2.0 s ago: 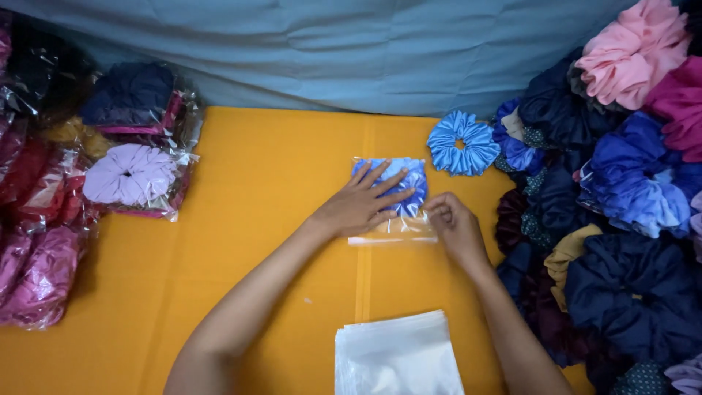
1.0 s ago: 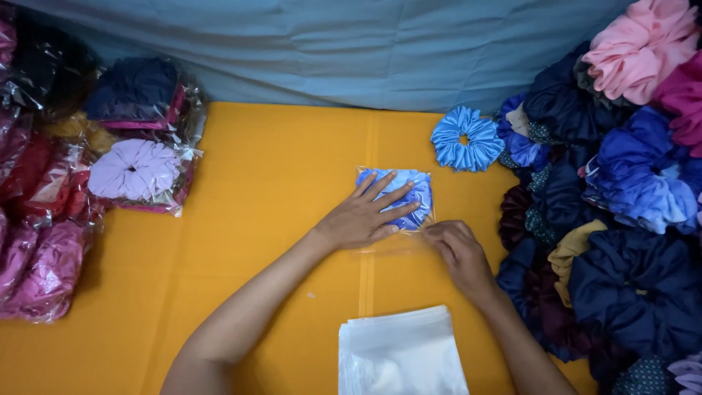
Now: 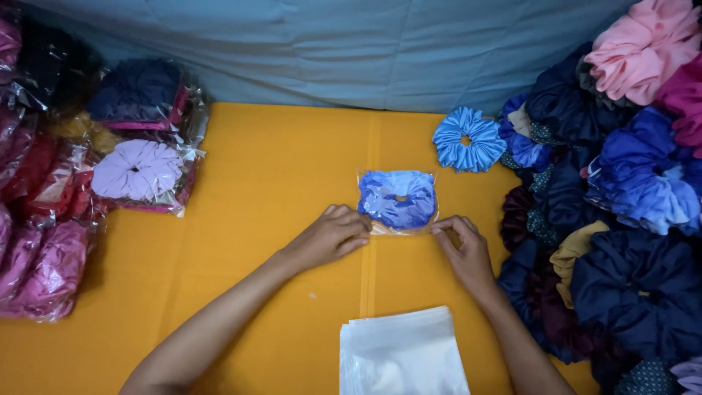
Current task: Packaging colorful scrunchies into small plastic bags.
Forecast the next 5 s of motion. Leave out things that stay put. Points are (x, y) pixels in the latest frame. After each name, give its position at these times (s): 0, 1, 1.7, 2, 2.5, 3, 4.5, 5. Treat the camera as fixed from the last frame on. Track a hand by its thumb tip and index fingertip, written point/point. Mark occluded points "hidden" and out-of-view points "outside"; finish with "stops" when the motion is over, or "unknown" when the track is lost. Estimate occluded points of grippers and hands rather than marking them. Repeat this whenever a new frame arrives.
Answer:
blue ombre scrunchie in clear plastic bag: (398, 201) (396, 202) (396, 201) (396, 199) (390, 189) (388, 205) stops
left hand: (370, 243)/(366, 240) (360, 223)/(353, 212) (362, 219)/(368, 212) (361, 230)/(366, 202) (366, 194)/(358, 184) (364, 189)/(348, 172) (389, 204)/(385, 173) (389, 204)/(384, 173)
right hand: (436, 230)/(434, 228) (433, 222)/(437, 214) (439, 219)/(426, 209) (416, 242)/(424, 208) (431, 201)/(430, 192) (421, 190)/(425, 174) (395, 209)/(399, 178) (394, 210)/(398, 179)

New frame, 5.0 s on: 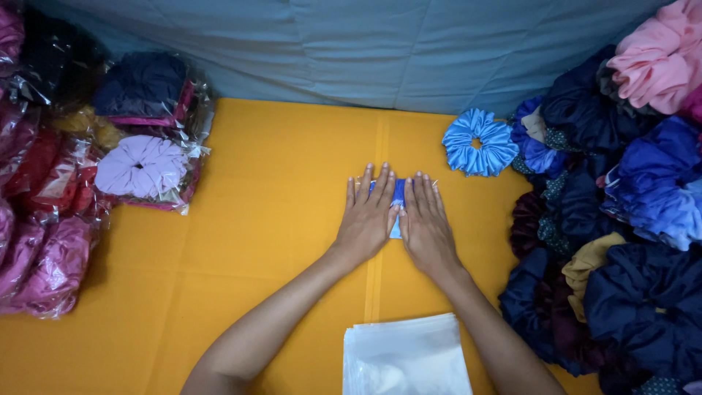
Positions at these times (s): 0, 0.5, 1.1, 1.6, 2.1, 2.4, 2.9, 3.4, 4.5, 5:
blue ombre scrunchie in clear plastic bag: (396, 206) (395, 207) (396, 207) (396, 208) (396, 208) (396, 207) (395, 207) (396, 208) (392, 207) (319, 184)
left hand: (397, 207)/(393, 175) (397, 207)/(393, 175) (397, 208)/(393, 175) (396, 207)/(392, 175) (396, 207)/(392, 175) (396, 207)/(393, 176) (396, 207)/(393, 176) (396, 206)/(394, 175) (360, 179)/(354, 176) (290, 143)/(275, 140)
right hand: (403, 212)/(407, 182) (403, 212)/(407, 182) (402, 212)/(407, 181) (402, 212)/(406, 181) (401, 212)/(405, 181) (401, 212)/(405, 181) (401, 213)/(405, 182) (400, 212)/(406, 182) (404, 213)/(419, 179) (348, 185)/(356, 155)

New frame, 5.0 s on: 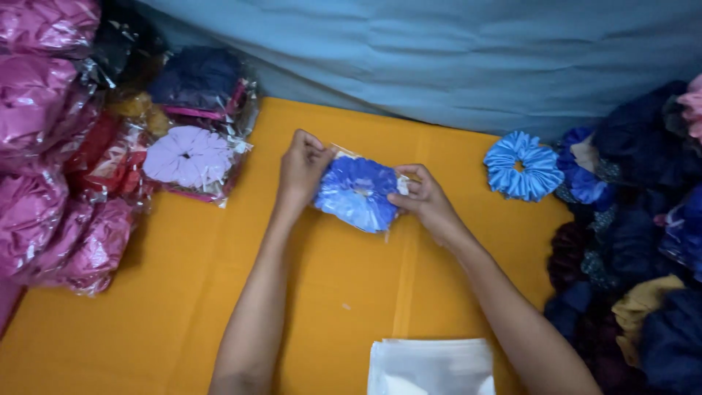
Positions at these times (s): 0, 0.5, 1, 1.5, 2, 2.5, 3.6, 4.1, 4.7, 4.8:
blue ombre scrunchie in clear plastic bag: (358, 193) (220, 150) (179, 145) (169, 144) (170, 145) (162, 147) (199, 148) stops
light blue satin scrunchie: (521, 166) (521, 166) (521, 166) (521, 166) (521, 166) (521, 166) (489, 164) (439, 182) (454, 193) (450, 198)
left hand: (333, 151)/(318, 147) (197, 138)/(180, 117) (160, 129)/(155, 121) (199, 146)/(177, 124) (222, 180)/(190, 120) (230, 156)/(196, 120) (455, 195)/(463, 176) (425, 176)/(413, 161) (423, 209)/(441, 193) (424, 223)/(454, 202)
right hand: (386, 198)/(397, 168) (259, 152)/(270, 126) (209, 142)/(219, 120) (219, 137)/(235, 126) (225, 142)/(236, 143) (304, 144)/(301, 140) (468, 186)/(490, 160) (465, 213)/(451, 186) (454, 225)/(455, 216) (457, 226)/(457, 224)

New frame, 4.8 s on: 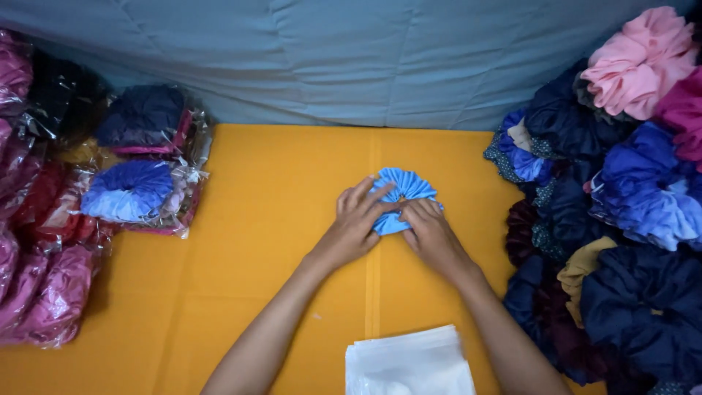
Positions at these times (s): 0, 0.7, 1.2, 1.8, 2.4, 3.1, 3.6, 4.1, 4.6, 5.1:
left hand: (374, 230)/(397, 206) (387, 228)/(382, 225) (386, 237)/(384, 225) (384, 232)/(385, 221) (385, 231)/(386, 218) (391, 227)/(388, 224) (387, 226)/(389, 218) (387, 224)/(387, 221) (384, 221)/(388, 218) (390, 237)/(393, 218)
right hand: (407, 228)/(405, 226) (411, 236)/(408, 225) (410, 231)/(409, 230) (394, 232)/(394, 224) (395, 231)/(397, 227) (402, 230)/(404, 226) (398, 233)/(403, 225) (398, 232)/(399, 214) (423, 226)/(419, 227) (401, 234)/(403, 222)

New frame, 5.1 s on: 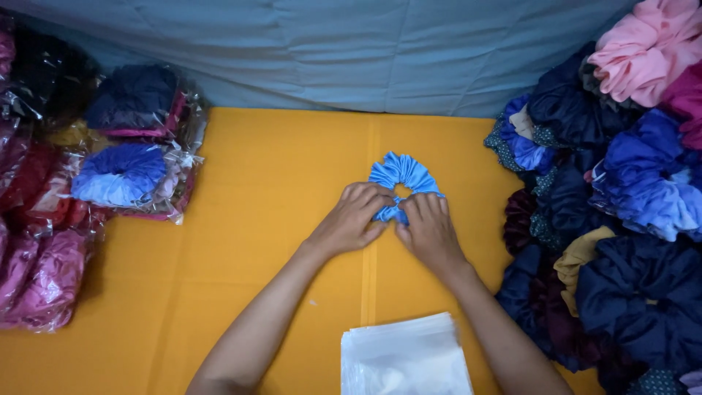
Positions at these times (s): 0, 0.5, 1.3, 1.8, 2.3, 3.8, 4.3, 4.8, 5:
right hand: (400, 222)/(402, 210) (392, 236)/(395, 220) (411, 223)/(408, 218) (399, 223)/(394, 212) (404, 230)/(406, 215) (405, 221)/(400, 216) (402, 222)/(395, 208) (395, 234)/(401, 219) (402, 228)/(396, 215)

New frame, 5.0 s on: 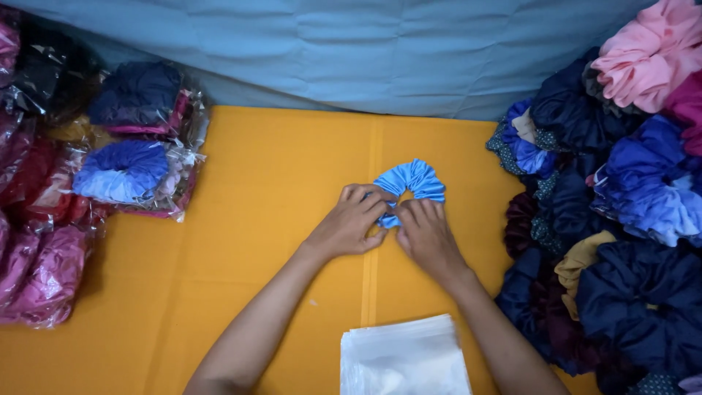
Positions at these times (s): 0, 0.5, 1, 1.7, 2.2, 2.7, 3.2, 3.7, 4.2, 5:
light blue satin scrunchie: (407, 195) (410, 190) (411, 190) (412, 188) (415, 187) (419, 187) (401, 190) stops
left hand: (389, 233)/(386, 216) (392, 218)/(387, 217) (387, 215)/(388, 209) (388, 220)/(393, 213) (382, 213)/(388, 209) (371, 212)/(395, 199) (387, 222)/(386, 213) (383, 223)/(390, 210) (386, 228)/(385, 202) (393, 221)/(392, 218)
right hand: (402, 227)/(395, 215) (394, 234)/(397, 214) (416, 218)/(418, 216) (403, 229)/(405, 218) (420, 220)/(416, 215) (416, 217)/(409, 212) (405, 224)/(408, 215) (388, 227)/(393, 212) (395, 230)/(393, 215) (416, 216)/(410, 220)

